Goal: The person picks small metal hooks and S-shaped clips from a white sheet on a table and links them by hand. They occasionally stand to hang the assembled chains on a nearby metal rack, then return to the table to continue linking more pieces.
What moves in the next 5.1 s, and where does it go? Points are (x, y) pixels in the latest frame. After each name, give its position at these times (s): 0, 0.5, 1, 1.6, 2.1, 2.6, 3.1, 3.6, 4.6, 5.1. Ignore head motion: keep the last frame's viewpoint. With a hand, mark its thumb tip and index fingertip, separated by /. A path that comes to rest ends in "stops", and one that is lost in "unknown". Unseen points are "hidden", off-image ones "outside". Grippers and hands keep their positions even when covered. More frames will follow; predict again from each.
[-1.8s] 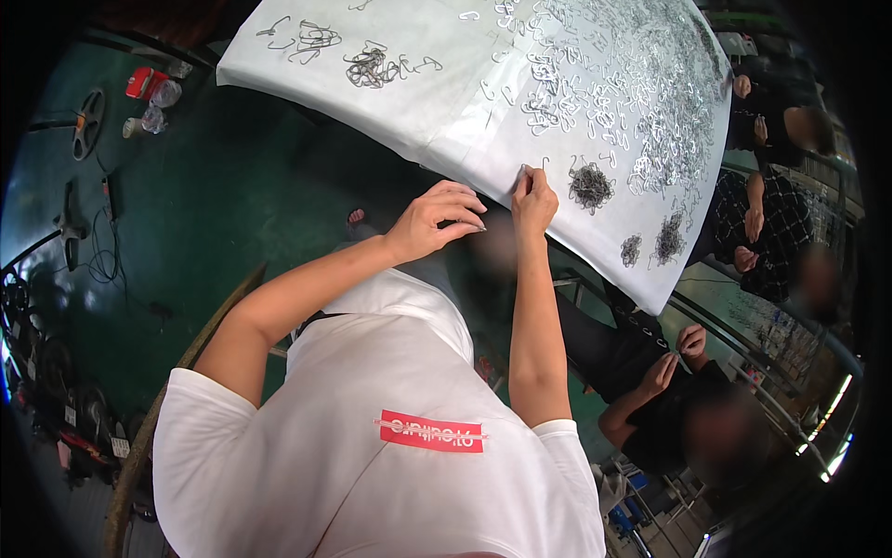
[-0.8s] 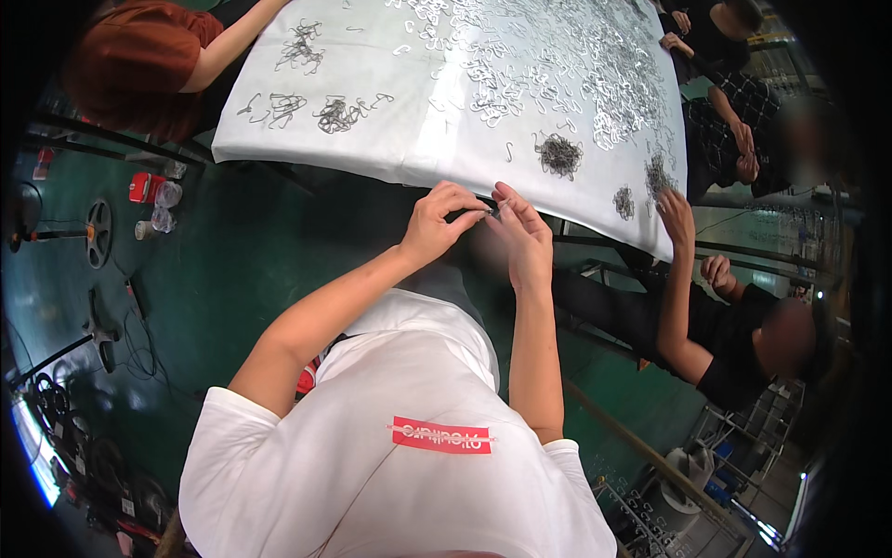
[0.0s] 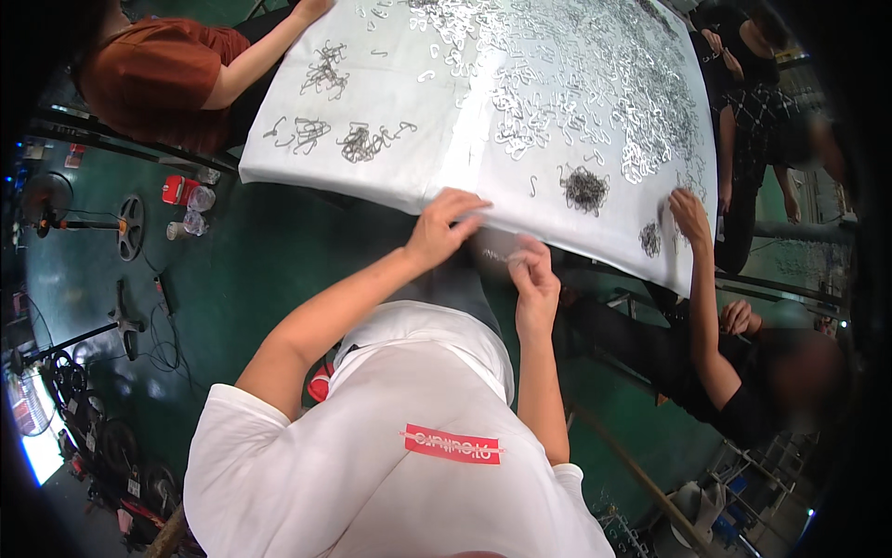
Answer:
chain of linked metal hooks and clips: (499, 257) (491, 255) (482, 256) (493, 255) (487, 234) (503, 246) (505, 258) (506, 247) (505, 253) (507, 243)
flat silver S-clip: hidden (455, 95) (481, 249) hidden hidden hidden hidden hidden hidden hidden
thin dark wire S-hook: hidden hidden hidden hidden (584, 163) (569, 212) (513, 260) hidden hidden hidden
flat silver S-clip: hidden hidden hidden hidden hidden hidden hidden hidden (496, 222) (509, 240)
left hand: (479, 222)/(484, 206) (454, 109)/(454, 106) (481, 243)/(484, 239) (484, 258)/(490, 251) (474, 252)/(481, 244) (496, 246)/(503, 240) (496, 259)/(503, 251) (476, 163)/(481, 151) (495, 219)/(496, 213) (502, 242)/(506, 235)
right hand: (512, 264)/(509, 260) (496, 270)/(493, 265) (483, 262)/(483, 257) (526, 257)/(529, 248) (586, 164)/(588, 160) (571, 211)/(571, 206) (516, 262)/(516, 258) (518, 256)/(524, 253) (510, 254)/(518, 252) (511, 254)/(519, 247)

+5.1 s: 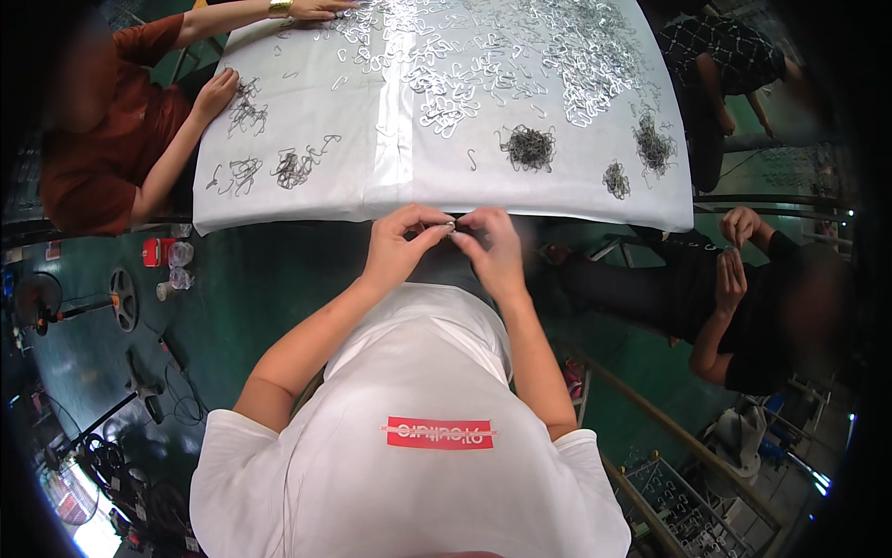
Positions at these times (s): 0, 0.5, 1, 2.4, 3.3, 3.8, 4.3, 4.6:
thin dark wire S-hook: hidden hidden (538, 157) (464, 211) hidden hidden hidden hidden
flat silver S-clip: hidden hidden hidden hidden (388, 126) (461, 228) hidden hidden
left hand: (443, 229)/(446, 220) (444, 232)/(446, 221) (443, 225)/(449, 214) (439, 228)/(442, 218) (397, 133)/(388, 122) (458, 228)/(457, 223) (455, 239)/(458, 232) (464, 239)/(468, 230)
right hand: (461, 237)/(468, 227) (516, 171)/(525, 169) (539, 157)/(543, 157) (469, 219)/(468, 204) (455, 225)/(456, 221) (462, 237)/(467, 231) (542, 185)/(542, 177) (545, 137)/(555, 143)

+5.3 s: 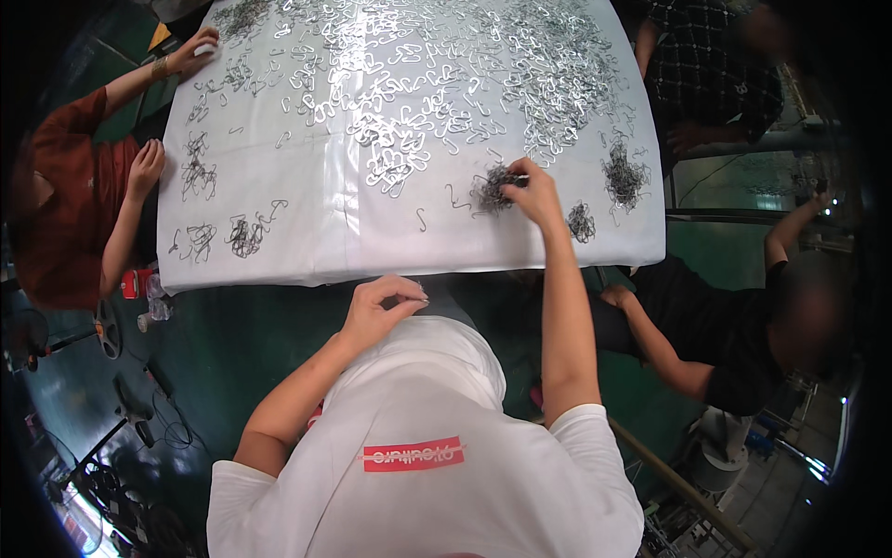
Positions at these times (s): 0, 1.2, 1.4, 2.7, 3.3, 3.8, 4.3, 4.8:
chain of linked metal hooks and clips: (422, 297) (407, 311) (405, 322) (429, 319) (416, 323) (410, 323) (412, 315) (404, 322)
tangled bunch of dark wire hooks: (495, 190) (517, 181) stops
thin dark wire S-hook: hidden (502, 222) (506, 216) (442, 322) hidden hidden hidden hidden
flat silver S-clip: hidden hidden hidden hidden (364, 149) (403, 312) (410, 317) hidden
left hand: (416, 305)/(421, 297) (401, 323)/(405, 316) (397, 329)/(401, 323) (416, 302)/(422, 292) (360, 157)/(365, 148) (396, 309)/(403, 300) (401, 323)/(407, 314) (396, 326)/(402, 318)
right hand: (503, 188)/(511, 170) (504, 222)/(505, 218) (509, 216)/(511, 212) (443, 324)/(446, 325) (419, 330)/(420, 330) (414, 326)/(415, 327) (409, 324)/(413, 314) (484, 219)/(491, 210)

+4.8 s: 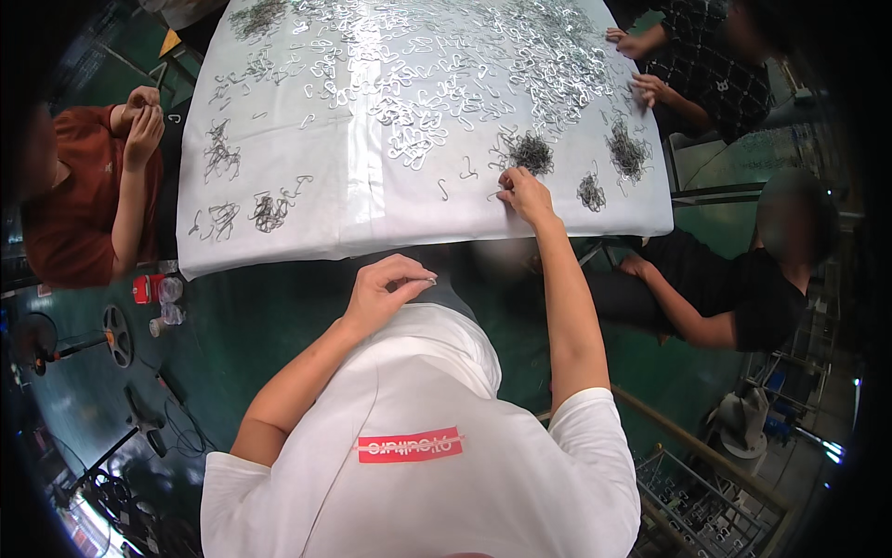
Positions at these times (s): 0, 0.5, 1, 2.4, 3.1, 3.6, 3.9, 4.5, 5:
chain of linked metal hooks and clips: (432, 280) (430, 283) (419, 297) (425, 290) (442, 274) (446, 281) (445, 280) (434, 278) (429, 285)
thin dark wire S-hook: (495, 193) (493, 199) (496, 195) (494, 201) (458, 269) (445, 289) (438, 276) (476, 229) (488, 201)
left hand: (424, 285)/(430, 276) (423, 289)/(429, 280) (411, 299)/(417, 293) (418, 296)/(423, 286) (433, 280)/(438, 271) (437, 290)/(443, 281) (435, 286)/(439, 277) (428, 281)/(433, 275) (424, 291)/(427, 283)
right hand: (499, 195)/(505, 186) (496, 197)/(503, 191) (495, 198)/(496, 193) (499, 205)/(501, 209) (468, 257)/(465, 255) (454, 274)/(454, 269) (444, 267)/(446, 255) (481, 216)/(476, 215) (495, 202)/(491, 199)

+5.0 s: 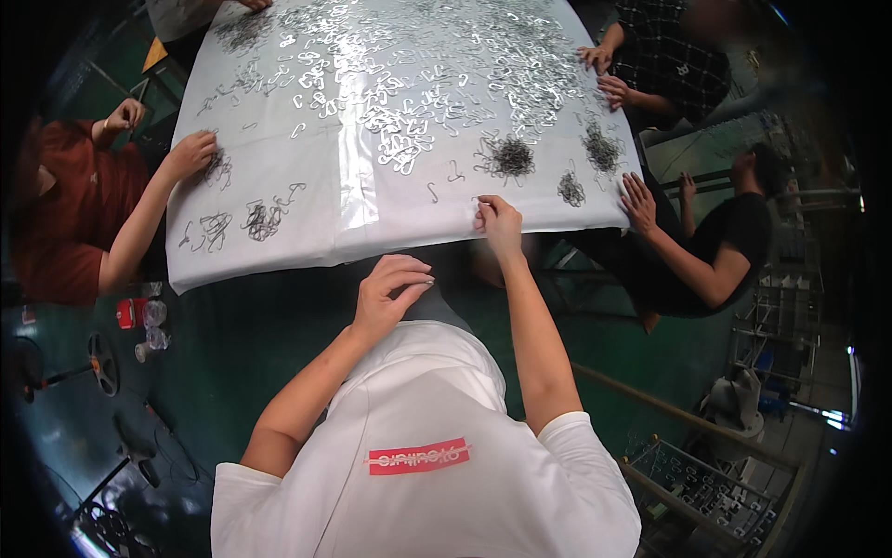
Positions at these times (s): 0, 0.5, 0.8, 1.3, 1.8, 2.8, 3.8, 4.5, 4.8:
chain of linked metal hooks and clips: (428, 282) (414, 285) (414, 275) (430, 252) (448, 263) (444, 261) (436, 260) (437, 251) (434, 253)
thin dark wire S-hook: (477, 201) (475, 201) (475, 198) (463, 229) (456, 261) hidden hidden hidden hidden
flat silver S-clip: hidden hidden hidden hidden hidden hidden (394, 168) (438, 247) hidden
left hand: (423, 288)/(426, 279) (407, 293)/(411, 285) (408, 283)/(411, 273) (424, 260)/(428, 251) (441, 271)/(446, 259) (412, 178)/(410, 169) (393, 181)/(395, 173) (431, 250)/(437, 240) (427, 260)/(433, 249)
right hand: (481, 204)/(477, 201) (476, 206)/(477, 204) (475, 203)/(476, 204) (468, 236)/(464, 233) (460, 267)/(453, 262) (457, 263)/(454, 259) (445, 258)/(443, 253) (447, 250)/(445, 243) (458, 184)/(458, 181)

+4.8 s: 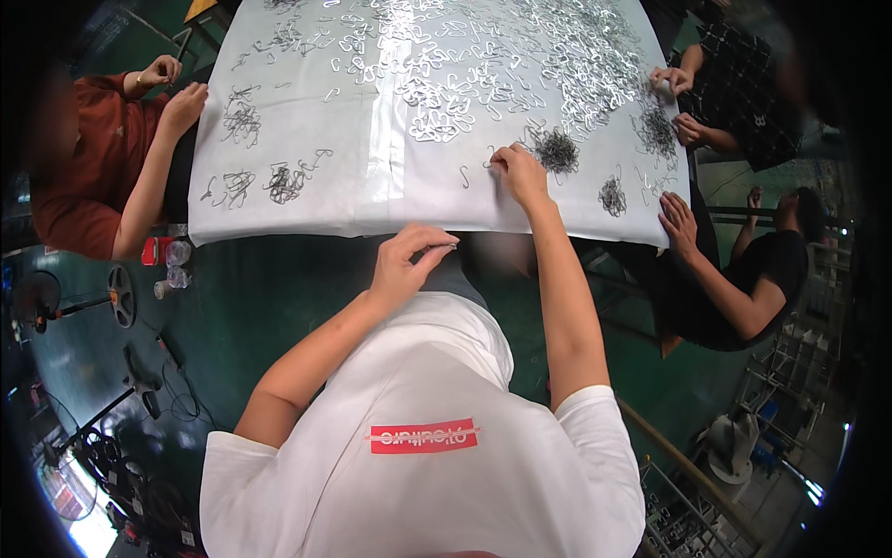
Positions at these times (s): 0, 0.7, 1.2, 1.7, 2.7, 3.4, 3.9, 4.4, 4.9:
chain of linked metal hooks and clips: (453, 244) (460, 249) (468, 259) (456, 253) (447, 249) (436, 257) (453, 252) (479, 276) (505, 287)
thin dark wire S-hook: (464, 176) (464, 176) (464, 176) (464, 176) (464, 176) (466, 174) (486, 207) (490, 287) (552, 306)
thin dark wire S-hook: (491, 165) (471, 249) (470, 263) hidden hidden hidden hidden hidden hidden
flat silver S-clip: hidden hidden hidden (430, 125) (448, 242) hidden hidden hidden hidden
left hand: (445, 250)/(452, 240) (452, 255)/(456, 244) (454, 254)/(456, 244) (431, 127)/(429, 122) (436, 247)/(441, 239) (425, 263)/(432, 254) (444, 256)/(451, 248) (469, 279)/(475, 269) (522, 290)/(529, 285)
right hand: (495, 170)/(495, 167) (484, 238)/(500, 224) (483, 257)/(509, 251) (466, 262)/(491, 255) (442, 253)/(458, 243) (465, 170)/(472, 167) (492, 198)/(505, 197) (506, 261)/(523, 261) (575, 285)/(589, 291)

